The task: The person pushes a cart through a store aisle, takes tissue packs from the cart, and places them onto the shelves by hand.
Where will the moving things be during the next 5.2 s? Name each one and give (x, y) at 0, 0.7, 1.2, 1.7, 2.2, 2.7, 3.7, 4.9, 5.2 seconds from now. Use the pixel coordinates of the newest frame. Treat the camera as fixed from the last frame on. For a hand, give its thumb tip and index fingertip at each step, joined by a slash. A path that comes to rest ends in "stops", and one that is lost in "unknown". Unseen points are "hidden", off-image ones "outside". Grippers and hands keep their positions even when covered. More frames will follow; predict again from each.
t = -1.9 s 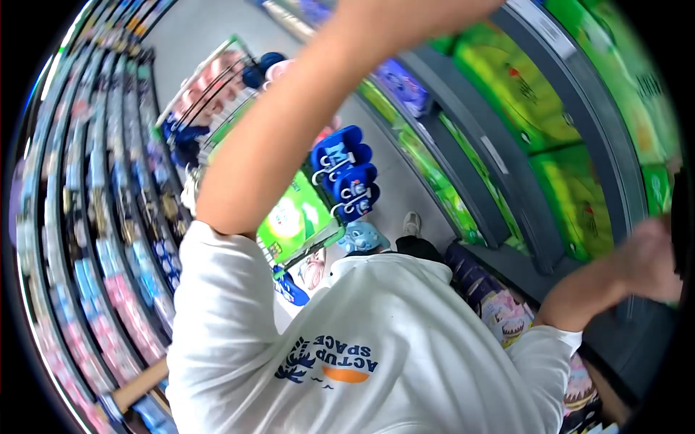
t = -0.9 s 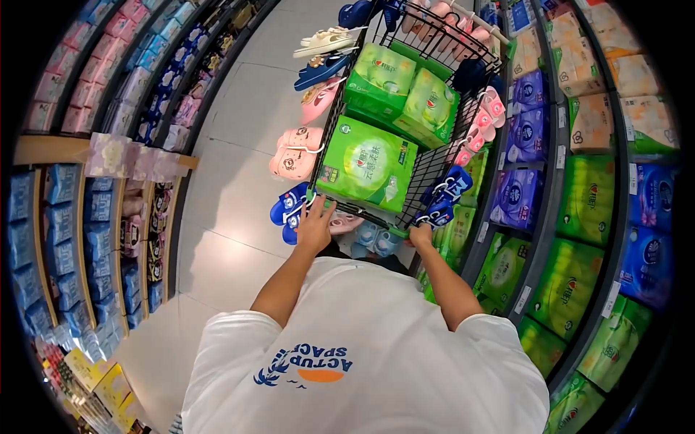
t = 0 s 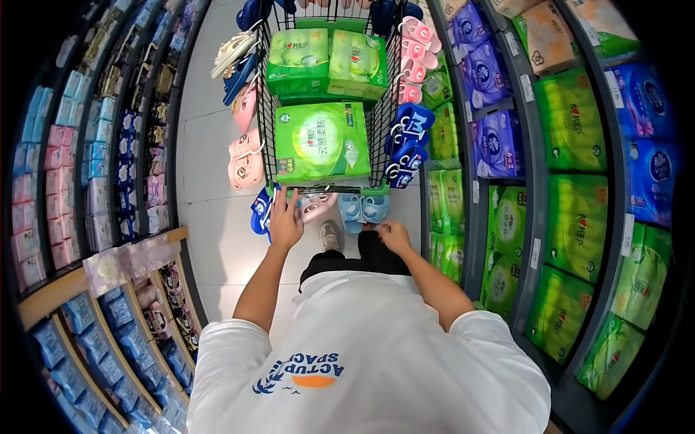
wire shopping cart hung with slippers: (329, 98) (345, 76) stops
green tissue pack with white circle: (321, 141) (332, 131) (321, 139) (322, 136) (311, 57) hidden (490, 256) (504, 228) (503, 229)
left hand: (298, 218)/(296, 190) (329, 164)/(325, 167) (330, 159)/(330, 164) (340, 154)/(337, 154) (324, 93)/(302, 87) unknown
right hand: (378, 226)/(381, 225) (358, 126)/(358, 119) (316, 116)/(323, 106) (300, 109)/(316, 99) outside/(351, 13) unknown

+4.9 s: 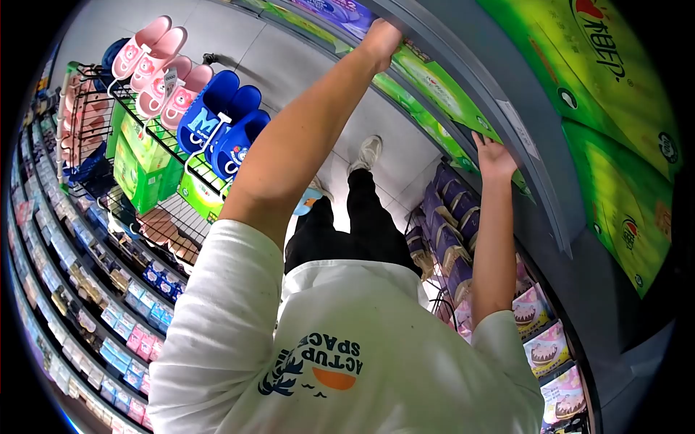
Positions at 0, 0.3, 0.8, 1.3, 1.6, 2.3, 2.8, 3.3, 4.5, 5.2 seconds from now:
green tissue pack with white circle: (445, 95) (446, 99) (436, 81) stops
green tissue pack with white circle: (201, 195) (201, 195) (201, 195) (201, 195) (200, 192) (211, 181) (168, 231) hidden (425, 232) (496, 204)
left hand: (408, 9)/(415, 17) (407, 14)/(414, 18) (332, 190)/(329, 186) (215, 253)/(220, 250) (199, 228)/(199, 226) (201, 214)/(203, 220) (123, 252)/(129, 250) unknown
right hand: (528, 133)/(505, 114) (529, 136)/(507, 113) (426, 170)/(426, 179) (295, 190)/(301, 187) (178, 213)/(182, 205) (214, 176)/(233, 165) (164, 223)/(188, 207) unknown

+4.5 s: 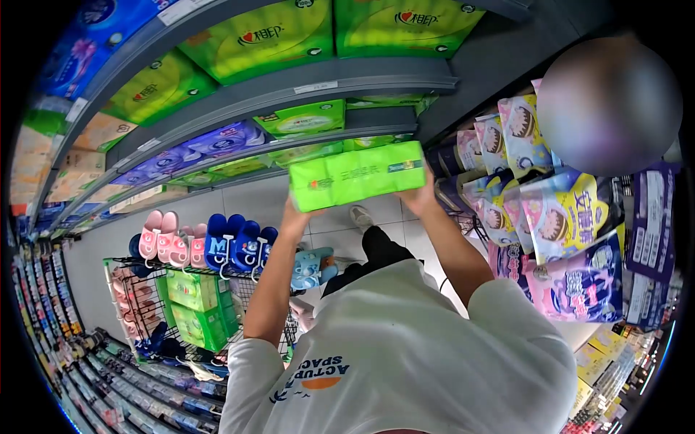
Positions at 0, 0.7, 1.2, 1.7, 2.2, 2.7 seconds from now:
wire shopping cart hung with slippers: (201, 304) (201, 304) (201, 304) (201, 304) (201, 304) (214, 316)
green tissue pack with white circle: (356, 176) (395, 128) (395, 110) (386, 110) (386, 110) hidden
left hand: (320, 205)/(309, 183) (361, 126)/(347, 105) (363, 101)/(359, 103) (341, 175)/(333, 175) (316, 327)/(317, 328) (300, 344)/(284, 350)
right hand: (421, 156)/(400, 152) (444, 120)/(432, 114) (442, 96)/(432, 95) (403, 151)/(406, 160) (349, 220)/(353, 218) (278, 242)/(286, 238)

